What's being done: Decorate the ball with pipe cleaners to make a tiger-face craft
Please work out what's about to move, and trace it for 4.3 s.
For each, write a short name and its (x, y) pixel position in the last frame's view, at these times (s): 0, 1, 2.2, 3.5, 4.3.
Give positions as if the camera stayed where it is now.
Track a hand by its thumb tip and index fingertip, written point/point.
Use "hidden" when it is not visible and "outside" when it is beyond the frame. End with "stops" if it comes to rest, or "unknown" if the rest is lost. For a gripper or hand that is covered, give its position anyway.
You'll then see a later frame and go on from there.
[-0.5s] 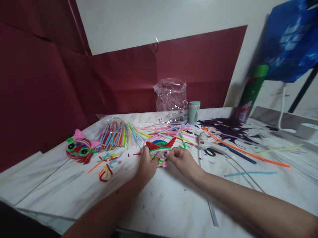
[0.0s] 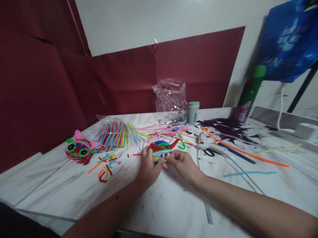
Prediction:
right hand: (164, 155)/(168, 162) (167, 153)/(171, 159) (169, 155)/(171, 160) (169, 152)/(168, 155) (167, 152)/(169, 156)

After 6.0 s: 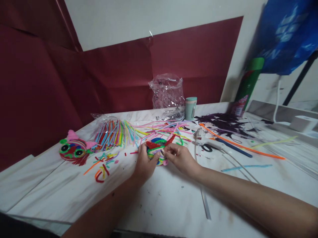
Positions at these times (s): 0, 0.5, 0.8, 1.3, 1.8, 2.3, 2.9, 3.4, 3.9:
right hand: (163, 152)/(164, 156) (169, 151)/(169, 152) (167, 153)/(167, 154) (167, 152)/(166, 155) (168, 152)/(168, 154) (169, 149)/(170, 147) (168, 150)/(169, 147) (170, 151)/(170, 155) (179, 146)/(178, 146)

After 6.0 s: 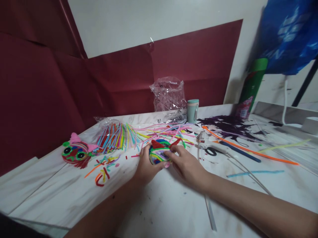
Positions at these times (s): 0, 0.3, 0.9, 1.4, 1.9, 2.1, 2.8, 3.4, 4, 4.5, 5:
multicolored pipe-cleaner ball with red ears: (160, 152) (161, 153) (160, 151) (160, 154) (160, 153) (161, 153) (163, 151) (161, 152) (165, 162) (162, 158) (161, 152)
left hand: (166, 163)/(153, 144) (168, 164)/(155, 144) (162, 160)/(153, 144) (160, 158)/(151, 145) (156, 156)/(151, 144) (157, 155)/(151, 144) (161, 159)/(151, 144) (152, 150)/(147, 145) (150, 150)/(152, 145) (154, 150)/(155, 146) (163, 161)/(154, 143)
right hand: (171, 161)/(163, 153) (172, 161)/(164, 154) (173, 155)/(171, 149) (170, 161)/(169, 156) (169, 161)/(169, 154) (170, 160)/(168, 153) (171, 156)/(170, 151) (172, 149)/(177, 150) (177, 143)/(181, 152) (172, 151)/(176, 152) (170, 155)/(172, 149)

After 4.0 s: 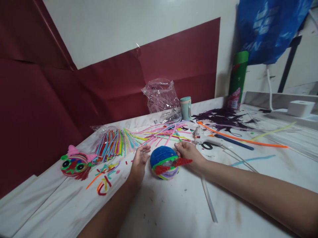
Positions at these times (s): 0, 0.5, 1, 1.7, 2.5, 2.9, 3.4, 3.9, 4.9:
multicolored pipe-cleaner ball with red ears: (164, 163) (160, 159) (159, 154) stops
left hand: (147, 153)/(149, 148) (151, 152)/(152, 148) (161, 162)/(152, 145) (156, 157)/(146, 144) (133, 143)/(133, 143) (83, 180)/(86, 185) (84, 204)/(87, 205) (102, 196)/(105, 200) (90, 196)/(91, 203)
right hand: (173, 142)/(178, 151) (169, 151)/(173, 151) (168, 155)/(169, 149) (170, 146)/(176, 152) (186, 118)/(188, 126) (193, 110)/(197, 108) unknown

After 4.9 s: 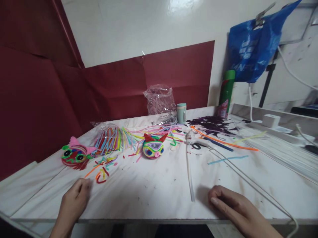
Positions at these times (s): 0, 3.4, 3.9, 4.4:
left hand: (91, 181)/(90, 188) (127, 149)/(124, 146) (125, 146)/(123, 144) (101, 135)/(103, 139)
right hand: (209, 196)/(215, 209) (137, 186)/(134, 195) (121, 159)/(123, 155) (119, 157)/(117, 153)

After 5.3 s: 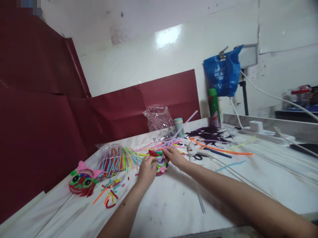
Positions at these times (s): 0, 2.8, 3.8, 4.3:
lavender pipe cleaner: (177, 134) (109, 189) (109, 170) (104, 168)
right hand: (162, 149)/(165, 156) (111, 193)/(103, 203) (109, 173)/(105, 180) (114, 161)/(113, 161)

